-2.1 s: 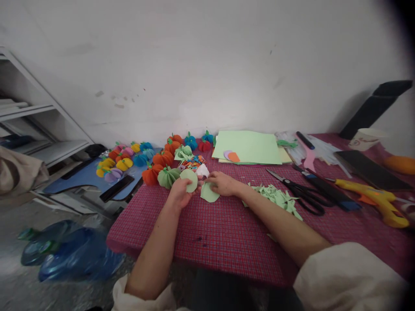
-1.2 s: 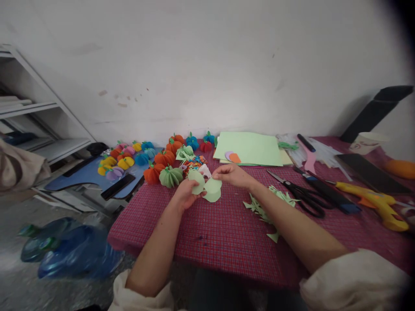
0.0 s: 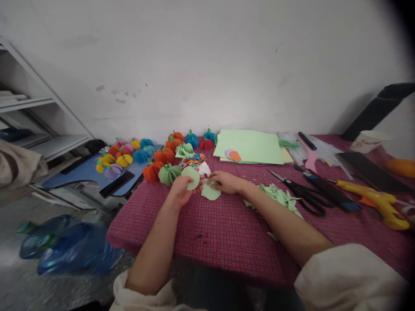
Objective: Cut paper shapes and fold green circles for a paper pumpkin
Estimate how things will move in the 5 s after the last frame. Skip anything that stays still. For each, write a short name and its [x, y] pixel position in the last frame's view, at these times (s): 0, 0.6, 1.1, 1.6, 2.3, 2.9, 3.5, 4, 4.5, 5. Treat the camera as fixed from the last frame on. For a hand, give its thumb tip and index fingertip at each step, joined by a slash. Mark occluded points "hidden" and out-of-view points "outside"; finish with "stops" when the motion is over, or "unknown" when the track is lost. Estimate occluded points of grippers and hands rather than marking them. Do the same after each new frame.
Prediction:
stack of light green paper circles: [191, 178] [194, 182] [194, 182] [193, 180] [196, 179] [190, 179] [192, 178] [194, 180] [198, 176] [201, 179]
left hand: [195, 182]/[198, 170] [200, 184]/[200, 177] [200, 184]/[200, 176] [199, 183]/[201, 173] [201, 182]/[205, 175] [196, 180]/[198, 171] [197, 180]/[201, 171] [199, 183]/[202, 173] [206, 182]/[209, 178] [205, 186]/[210, 180]
right hand: [214, 188]/[208, 185] [214, 189]/[210, 185] [216, 188]/[211, 184] [218, 170]/[215, 173] [207, 175]/[204, 173] [213, 189]/[208, 186] [218, 172]/[217, 172] [220, 161]/[221, 162] [210, 181]/[206, 180] [209, 183]/[207, 177]

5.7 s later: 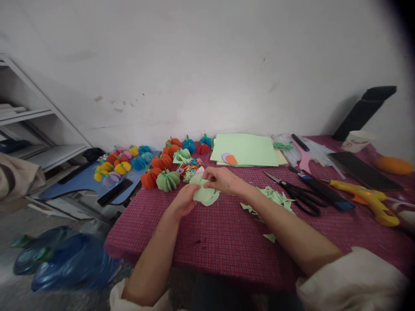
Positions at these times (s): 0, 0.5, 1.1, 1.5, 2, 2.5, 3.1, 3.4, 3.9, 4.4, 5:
stack of light green paper circles: [197, 181] [198, 184] [197, 183] [195, 182] [192, 181] [199, 186] [187, 180] [187, 180] [188, 180] [194, 181] [192, 182]
left hand: [203, 187]/[207, 183] [200, 185]/[205, 178] [205, 188]/[208, 183] [200, 184]/[202, 178] [197, 181]/[198, 174] [205, 190]/[209, 183] [195, 181]/[192, 174] [194, 180]/[190, 173] [195, 181]/[192, 174] [201, 183]/[203, 179] [198, 182]/[196, 176]
right hand: [206, 186]/[205, 181] [212, 176]/[212, 177] [205, 183]/[204, 177] [214, 184]/[213, 185] [212, 170]/[210, 172] [209, 181]/[209, 190] [213, 183]/[207, 182] [214, 195]/[208, 190] [216, 190]/[212, 190] [210, 180]/[208, 179] [207, 181]/[205, 178]

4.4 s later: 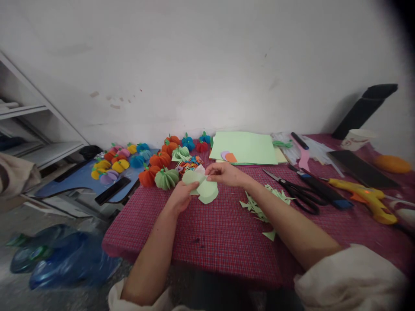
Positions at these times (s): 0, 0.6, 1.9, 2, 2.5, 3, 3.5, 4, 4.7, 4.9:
stack of light green paper circles: [193, 180] [191, 180] [181, 175] [181, 176] [178, 174] [194, 178] [220, 195] [222, 198] [223, 188] [225, 172]
left hand: [200, 182]/[202, 177] [197, 181]/[195, 175] [186, 174]/[183, 170] [186, 174]/[182, 169] [184, 173]/[179, 168] [204, 180]/[203, 173] [225, 204]/[226, 203] [219, 203]/[220, 201] [219, 193]/[213, 179] [215, 176]/[215, 170]
right hand: [209, 179]/[207, 177] [206, 179]/[204, 176] [210, 190]/[200, 186] [210, 191]/[202, 187] [208, 185]/[199, 187] [204, 177]/[203, 180] [227, 197]/[225, 196] [230, 202]/[224, 191] [232, 190]/[227, 189] [233, 180]/[226, 177]

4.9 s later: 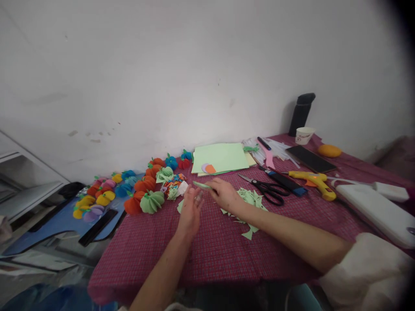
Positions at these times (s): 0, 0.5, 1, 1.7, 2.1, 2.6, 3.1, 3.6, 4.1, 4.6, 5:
stack of light green paper circles: [202, 186] [199, 201] [204, 202] [202, 200] [201, 201] stops
light green paper circle: hidden hidden hidden [208, 192] [209, 192] [207, 194] [207, 189] [211, 181] [205, 187] stops
left hand: [192, 191]/[193, 185] [192, 188]/[203, 188] unknown
right hand: [209, 191]/[203, 189] [205, 205]/[206, 200] [208, 203]/[207, 199] [215, 194]/[208, 193] [215, 192]/[209, 192] [206, 206]/[207, 200] [212, 190]/[213, 196] [217, 177]/[215, 184] [212, 186]/[209, 189] stops

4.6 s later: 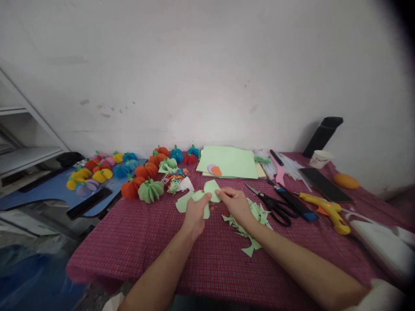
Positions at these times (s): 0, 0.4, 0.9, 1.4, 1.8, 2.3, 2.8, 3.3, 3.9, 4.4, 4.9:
stack of light green paper circles: [202, 203] [203, 202] [203, 204] [203, 201] [203, 200] [197, 197] [186, 196] [190, 197] [203, 202] [204, 202] [207, 200]
light green paper circle: [213, 190] [214, 191] [216, 192] [212, 199] [211, 197] [212, 196] [206, 234] [206, 238] stops
left hand: [212, 193]/[209, 193] [213, 194]/[210, 194] [208, 191]/[209, 194] [200, 190]/[205, 187] [200, 189]/[205, 188] [211, 197]/[202, 184] [188, 186]/[183, 183] [183, 185]/[193, 184] [199, 189]/[207, 185] [207, 193]/[207, 186] [207, 194]/[209, 186]
right hand: [219, 191]/[215, 195] [219, 190]/[217, 193] [222, 190]/[219, 190] [206, 213]/[208, 204] [212, 204]/[211, 208] [215, 195]/[215, 201] [206, 230]/[204, 218] [208, 213]/[207, 205] [210, 207]/[207, 204] [211, 202]/[208, 199] [213, 200]/[210, 200]

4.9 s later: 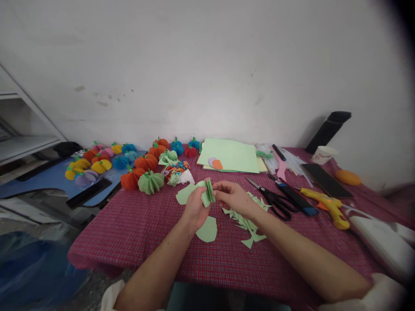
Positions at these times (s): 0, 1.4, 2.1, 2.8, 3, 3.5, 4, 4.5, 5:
stack of light green paper circles: [208, 193] [201, 193] [197, 191] [190, 190] [193, 192] [205, 194] [206, 194] stops
left hand: [208, 187]/[210, 179] [211, 187]/[208, 185] [207, 185]/[203, 184] [191, 177]/[191, 178] [186, 176]/[193, 178] [203, 183]/[209, 177] [203, 183]/[212, 181] stops
right hand: [214, 193]/[211, 192] [220, 189]/[220, 176] [217, 187]/[216, 186] [205, 226]/[203, 223] [208, 227]/[205, 218] [209, 202]/[210, 195] [215, 195]/[209, 188] [215, 194]/[210, 193] [217, 192]/[215, 195]

